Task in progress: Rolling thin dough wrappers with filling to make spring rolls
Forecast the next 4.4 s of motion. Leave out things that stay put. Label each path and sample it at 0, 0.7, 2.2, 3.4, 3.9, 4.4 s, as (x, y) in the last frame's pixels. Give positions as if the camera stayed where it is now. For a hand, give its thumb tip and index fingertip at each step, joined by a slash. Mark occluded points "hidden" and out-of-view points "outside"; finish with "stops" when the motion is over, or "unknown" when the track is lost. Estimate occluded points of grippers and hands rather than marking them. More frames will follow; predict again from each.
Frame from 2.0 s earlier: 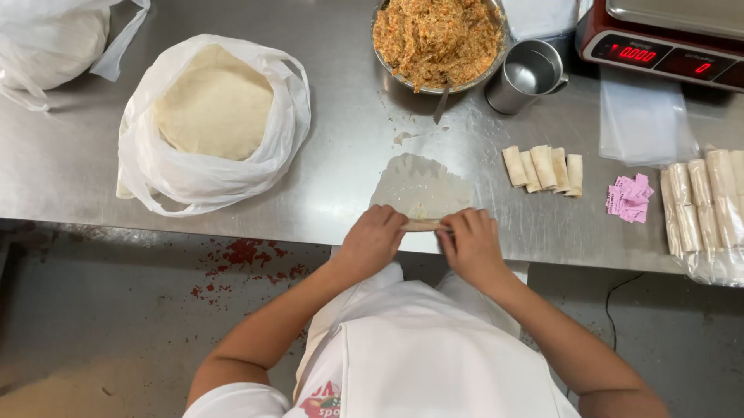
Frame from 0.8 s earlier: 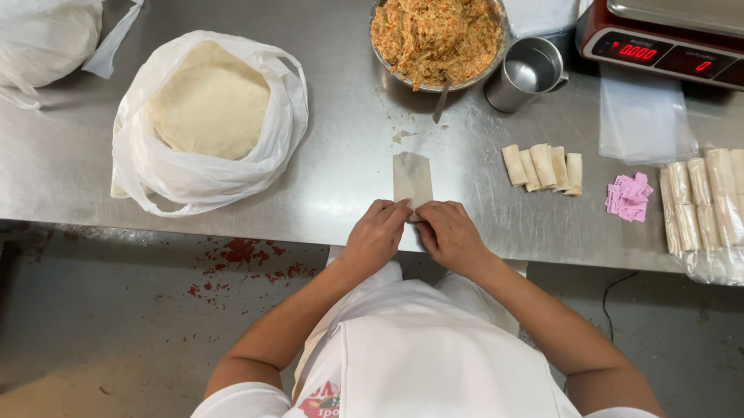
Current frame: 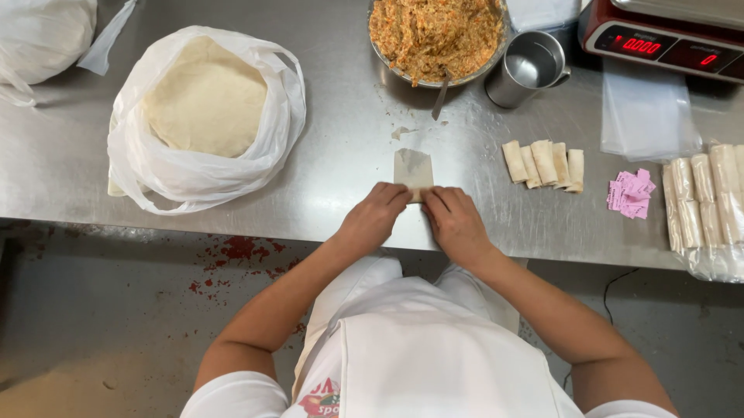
spring roll (thin dough wrapper with filling): (415, 186) (412, 166) (416, 216) (525, 163) stops
left hand: (401, 205)/(407, 201) (398, 163)/(402, 160) (427, 221)/(416, 203) (245, 156)/(217, 115) (172, 108)/(156, 79) (165, 106)/(147, 113)
right hand: (423, 203)/(424, 195) (422, 157)/(433, 159) (412, 230)/(418, 190) (456, 202)/(459, 190) (464, 199)/(462, 190) (464, 199)/(461, 197)

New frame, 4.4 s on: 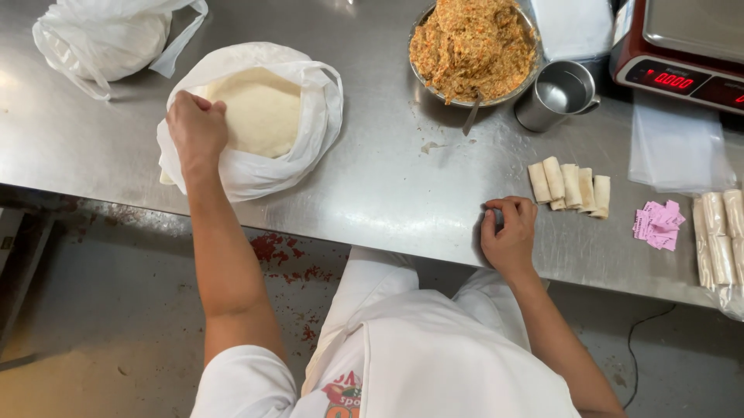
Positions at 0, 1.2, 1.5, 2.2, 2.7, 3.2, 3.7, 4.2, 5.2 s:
spring roll (thin dough wrapper with filling): (250, 113) (448, 220) (458, 243) (436, 217) (434, 217) (434, 217) (434, 217) (434, 217) (436, 200)
metal fork: (472, 115) (472, 115) (472, 115) (472, 115) (472, 115) (511, 70) (497, 153) (503, 229) (494, 107)
left hand: (223, 106)/(207, 110) (441, 236)/(433, 212) (418, 238)/(418, 227) (426, 263)/(435, 243) (432, 258)/(438, 254) (432, 251)/(438, 253) (431, 261)/(435, 257) (433, 262)/(434, 259) (437, 220)/(435, 210)
right hand: (490, 212)/(488, 210) (462, 202)/(467, 207) (500, 239)/(515, 229) (525, 127)/(549, 89) (440, 156)/(464, 146) (524, 79)/(520, 67) (549, 139)/(533, 143) (543, 220)/(529, 222) (449, 207)/(451, 204)

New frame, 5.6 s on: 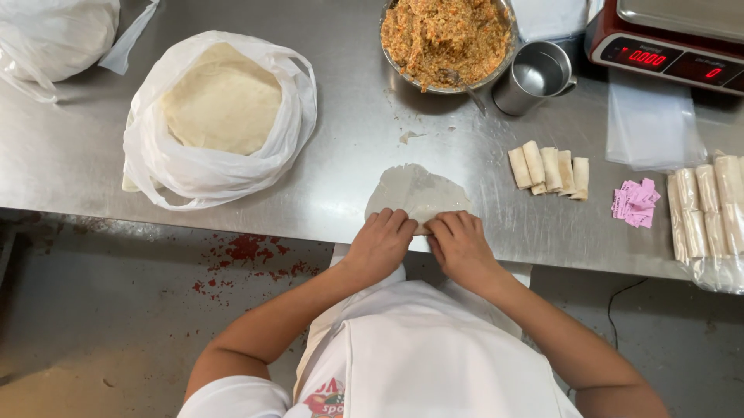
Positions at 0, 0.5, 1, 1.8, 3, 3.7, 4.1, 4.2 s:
spring roll (thin dough wrapper with filling): (420, 204) (419, 206) (418, 203) (418, 196) (417, 194) (418, 183) (414, 168) (415, 168)
left hand: (409, 233)/(408, 227) (392, 232)/(394, 220) (394, 217)/(402, 213) (419, 236)/(422, 215) (400, 202)/(406, 193) (404, 181)/(406, 179) (399, 162)/(402, 160) (400, 165)/(405, 162)
right hand: (429, 240)/(429, 227) (443, 242)/(445, 218) (441, 212)/(443, 207) (494, 113)/(529, 72) (429, 208)/(430, 203) (428, 175)/(432, 175) (425, 156)/(433, 155) (426, 161)/(431, 159)

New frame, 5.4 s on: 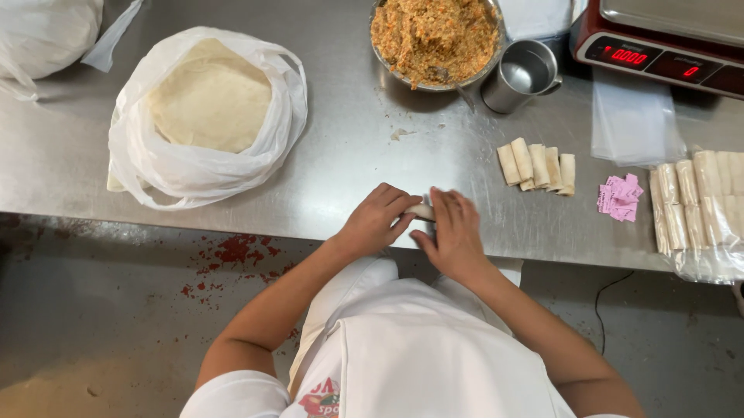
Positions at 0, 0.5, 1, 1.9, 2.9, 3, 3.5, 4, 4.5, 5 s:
spring roll (thin dough wrapper with filling): (421, 210) (483, 190) (570, 163) (555, 166) stops
spring roll (thin dough wrapper with filling): hidden hidden hidden (218, 102) (422, 205) (436, 193) (443, 226) (448, 225) (418, 201) (416, 217)
left hand: (414, 213)/(421, 200) (429, 209)/(420, 184) (404, 206)/(408, 196) (170, 98)/(164, 91) (408, 214)/(402, 192) (401, 204)/(399, 197) (429, 215)/(429, 213) (414, 241)/(412, 235) (402, 192)/(401, 174) (414, 200)/(413, 200)
right hand: (409, 230)/(432, 190) (469, 197)/(486, 181) (569, 156)/(572, 151) (452, 194)/(443, 191) (437, 193)/(442, 195) (454, 197)/(460, 187) (449, 197)/(447, 184) (484, 214)/(496, 183) (486, 155)/(495, 136) (424, 219)/(420, 216)

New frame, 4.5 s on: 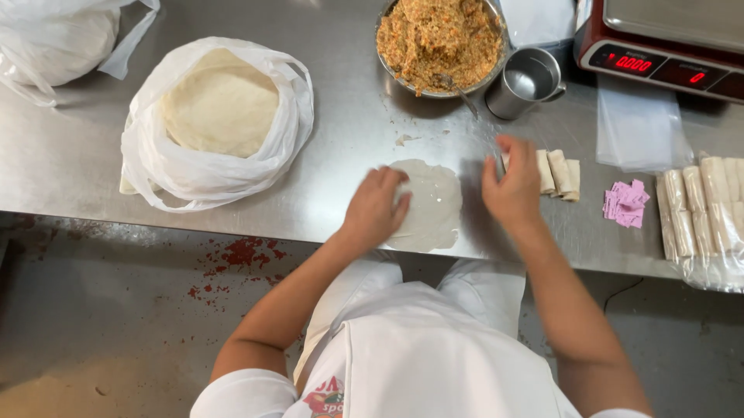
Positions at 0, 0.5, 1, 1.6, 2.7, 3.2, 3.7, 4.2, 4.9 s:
spring roll (thin dough wrapper with filling): (422, 206) (420, 221) (445, 225) (412, 201) (417, 218) (416, 217) (416, 217) (416, 217) (418, 210)
metal fork: (464, 99) (464, 99) (464, 99) (464, 99) (465, 99) (481, 78) (473, 112) (538, 151) (457, 98)
left hand: (406, 197)/(406, 178) (418, 204)/(417, 204) (409, 205)/(414, 216) (449, 231)/(454, 230) (422, 268)/(429, 234) (439, 259)/(444, 250) (404, 250)/(409, 249) (410, 251)/(413, 249) (406, 241)/(408, 233)
right hand: (490, 160)/(499, 141) (428, 222)/(424, 220) (486, 213)/(478, 242) (495, 142)/(473, 136) (446, 118)/(466, 110) (493, 77)/(482, 75) (511, 99)/(490, 107) (523, 144)/(516, 159) (428, 247)/(430, 236)

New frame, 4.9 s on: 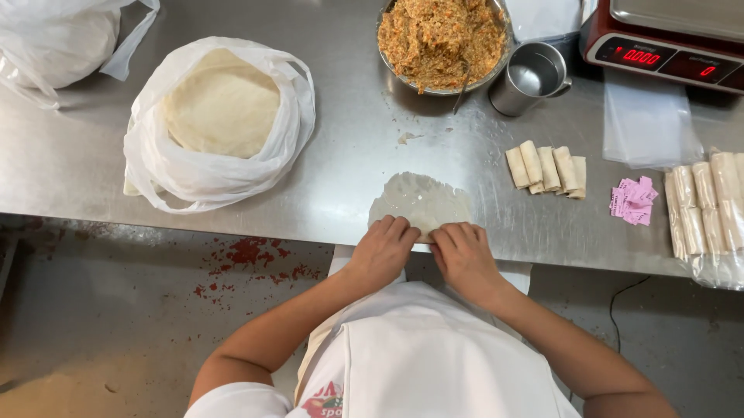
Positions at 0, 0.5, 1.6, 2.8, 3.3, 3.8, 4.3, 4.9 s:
spring roll (thin dough wrapper with filling): (421, 211) (422, 217) (422, 205) (419, 189) (419, 179) (429, 234) (427, 219) (532, 164)
left hand: (409, 242)/(411, 235) (390, 242)/(398, 230) (412, 216)/(417, 213) (408, 198)/(411, 190) (406, 188)/(407, 179) (416, 240)/(417, 231) (416, 226)/(423, 212) (328, 163)/(330, 149)
right hand: (431, 249)/(434, 238) (445, 252)/(442, 231) (439, 216)/(442, 214) (427, 197)/(433, 187) (429, 185)/(427, 172) (442, 240)/(443, 232) (420, 239)/(443, 202) (524, 166)/(542, 158)

